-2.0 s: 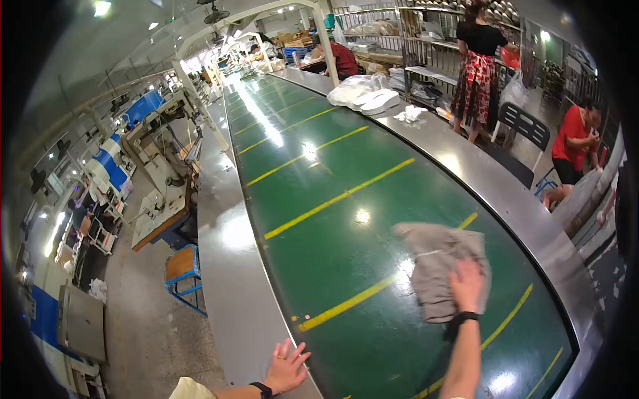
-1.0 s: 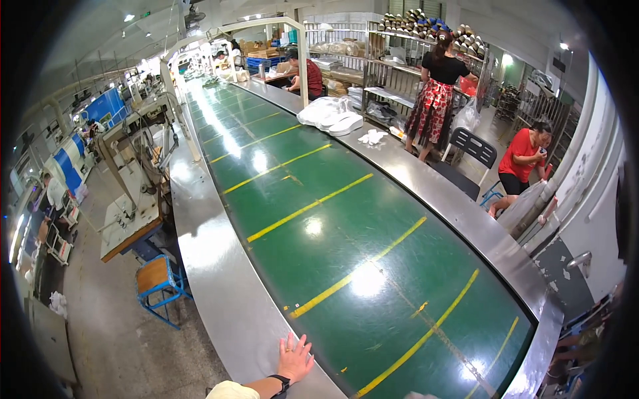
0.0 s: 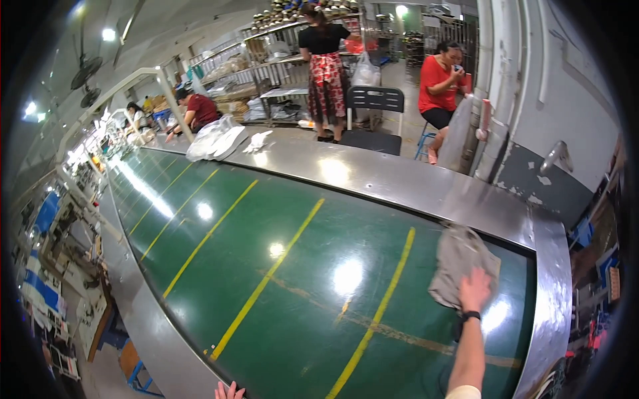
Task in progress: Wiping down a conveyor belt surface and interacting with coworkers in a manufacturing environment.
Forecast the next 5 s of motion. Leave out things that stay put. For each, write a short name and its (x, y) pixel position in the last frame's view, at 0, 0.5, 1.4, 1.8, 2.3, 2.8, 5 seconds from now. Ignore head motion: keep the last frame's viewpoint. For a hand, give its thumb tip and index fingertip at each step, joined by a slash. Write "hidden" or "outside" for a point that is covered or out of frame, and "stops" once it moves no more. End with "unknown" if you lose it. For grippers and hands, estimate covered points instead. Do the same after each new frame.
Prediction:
grey cleaning cloth: (463, 264) outside (363, 280) (508, 341) outside (271, 344) (406, 243)
right hand: (465, 280)/(476, 269) outside (372, 284)/(372, 278) (507, 341)/(522, 340) outside (251, 383)/(250, 362) (415, 262)/(421, 249)

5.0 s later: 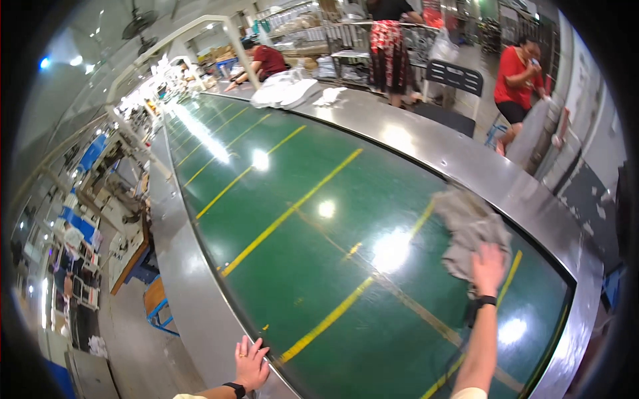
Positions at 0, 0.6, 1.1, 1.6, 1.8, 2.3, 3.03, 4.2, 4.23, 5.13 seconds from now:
grey cleaning cloth: (471, 234) outside (384, 376) (410, 260) (527, 282) outside (321, 311) outside outside (311, 273)
left hand: (270, 365)/(268, 350) (273, 354)/(271, 340) (268, 352)/(267, 338) (264, 350)/(264, 338) (264, 349)/(264, 338) (268, 348)/(266, 335) (274, 356)/(271, 340) (269, 358)/(267, 344) (273, 358)/(270, 343) (281, 364)/(278, 348)
right hand: (475, 256)/(484, 245) outside (330, 373)/(351, 364) (412, 270)/(422, 254) (519, 300)/(531, 296) outside (283, 339)/(291, 321) outside outside (330, 297)/(338, 277)

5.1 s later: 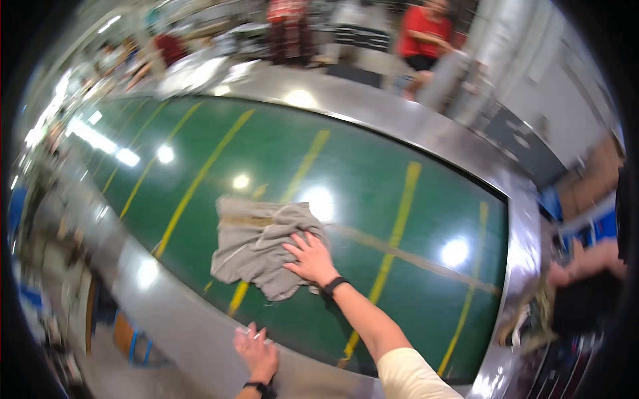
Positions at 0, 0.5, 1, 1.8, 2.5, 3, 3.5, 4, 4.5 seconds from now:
grey cleaning cloth: (268, 246) (491, 240) (465, 354) (279, 246) (474, 327) (457, 353) (459, 344) (475, 328) (469, 327)
left hand: (276, 343)/(266, 329) (261, 339)/(255, 326) (267, 335)/(261, 323) (261, 336)/(254, 324) (261, 333)/(252, 321) (260, 328)/(254, 317) (260, 328)/(253, 316) (255, 332)/(247, 319) (256, 332)/(246, 321)
right hand: (293, 262)/(293, 242) (483, 254)/(494, 255) (461, 353)/(469, 363) (299, 272)/(302, 250) (480, 331)/(484, 341) (434, 352)/(448, 353) (437, 337)/(451, 330) (476, 319)/(485, 318) (457, 326)/(470, 320)

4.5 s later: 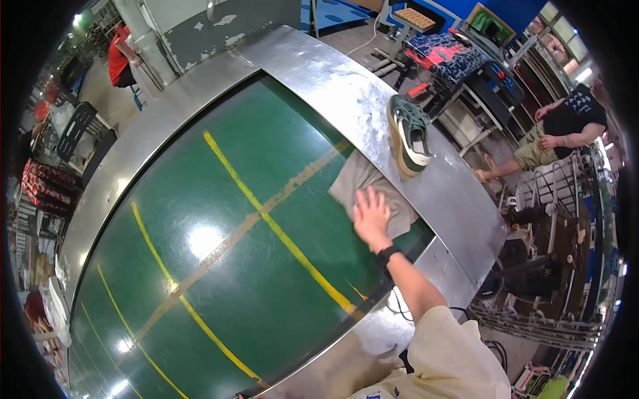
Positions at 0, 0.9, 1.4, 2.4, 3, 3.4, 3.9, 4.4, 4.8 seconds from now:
grey cleaning cloth: (369, 195) (359, 226) (361, 221) (371, 222) (363, 225) (356, 227) (291, 246) (210, 318) (169, 221)
left hand: (250, 397)/(241, 396) (249, 396)/(240, 395) (251, 397)/(240, 394) (257, 392)/(245, 389) (259, 384)/(248, 381) (259, 385)/(249, 383) (263, 384)/(253, 384) (274, 386)/(262, 385) (275, 387)/(261, 385)
right hand: (355, 211)/(359, 193) (378, 219)/(410, 215) (384, 205)/(418, 202) (424, 231)/(427, 222) (418, 236)/(417, 227) (379, 256)/(376, 243) (337, 223)/(335, 192) (242, 359)/(229, 349) (192, 237)/(183, 220)

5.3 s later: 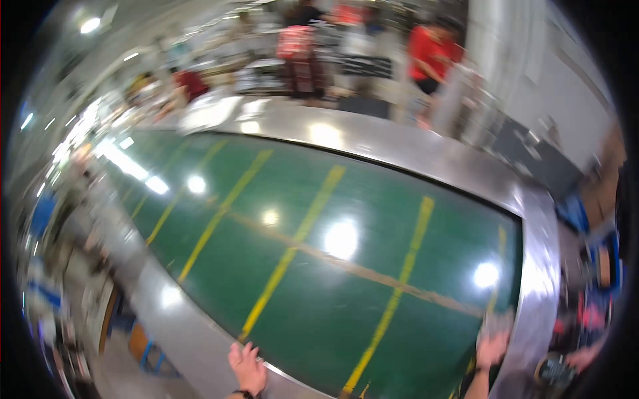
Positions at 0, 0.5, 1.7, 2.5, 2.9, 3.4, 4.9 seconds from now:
grey cleaning cloth: (495, 329) hidden (204, 317) (165, 364) (100, 392) (72, 349) (81, 223)
left hand: (256, 366)/(250, 352) (266, 353)/(257, 340) (165, 393)/(168, 390) outside outside outside (83, 276)/(84, 276)
right hand: (480, 335)/(496, 329) (385, 373)/(405, 363) (216, 341)/(209, 326) (167, 369)/(167, 367) (102, 387)/(101, 385) (72, 345)/(72, 345) (79, 228)/(82, 222)

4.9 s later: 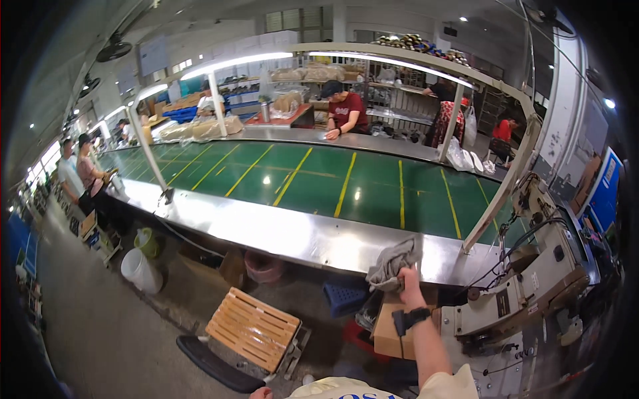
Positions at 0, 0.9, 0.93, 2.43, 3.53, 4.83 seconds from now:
grey cleaning cloth: (392, 265) (389, 258) (385, 257) (186, 213) (325, 225) (335, 216)
left hand: (271, 394)/(267, 391) (284, 287)/(283, 288) (286, 286)/(286, 287) (192, 215)/(181, 212) (333, 242)/(328, 233) (250, 227)/(252, 219)
right hand: (400, 274)/(397, 262) (374, 264)/(386, 252) (371, 264)/(382, 251) (291, 229)/(293, 227) (331, 240)/(339, 228) (339, 241)/(348, 229)

